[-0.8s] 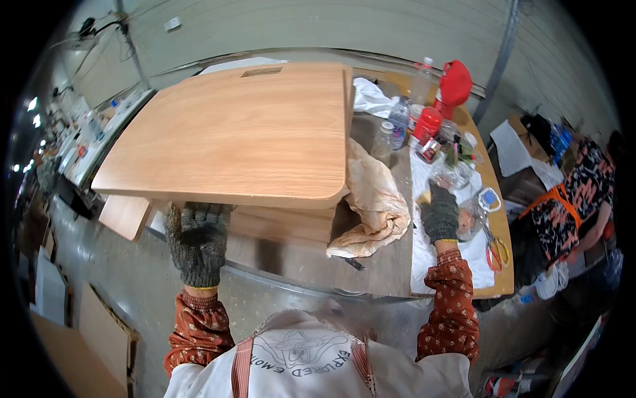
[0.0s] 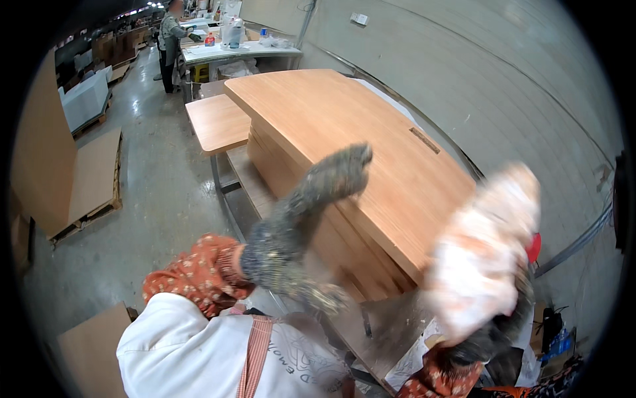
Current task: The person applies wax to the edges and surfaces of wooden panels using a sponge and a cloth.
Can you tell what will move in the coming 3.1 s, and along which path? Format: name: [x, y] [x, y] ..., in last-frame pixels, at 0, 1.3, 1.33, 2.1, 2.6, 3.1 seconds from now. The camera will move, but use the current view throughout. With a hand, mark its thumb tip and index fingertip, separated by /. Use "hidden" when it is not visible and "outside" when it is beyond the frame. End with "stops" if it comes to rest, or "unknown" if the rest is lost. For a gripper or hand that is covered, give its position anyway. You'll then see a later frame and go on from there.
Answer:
stained white cloth: [482, 249] [406, 289] [397, 298] [315, 160] [227, 84] [350, 203]
left hand: [343, 261]/[350, 172] [405, 347]/[430, 339] [401, 349]/[426, 342] [338, 231]/[356, 206] [223, 98]/[230, 82] [368, 262]/[384, 233]
right hand: [471, 278]/[486, 260] [429, 188]/[433, 172] [430, 188]/[434, 172] [433, 195]/[435, 176] [439, 200]/[443, 185] [431, 189]/[439, 176]

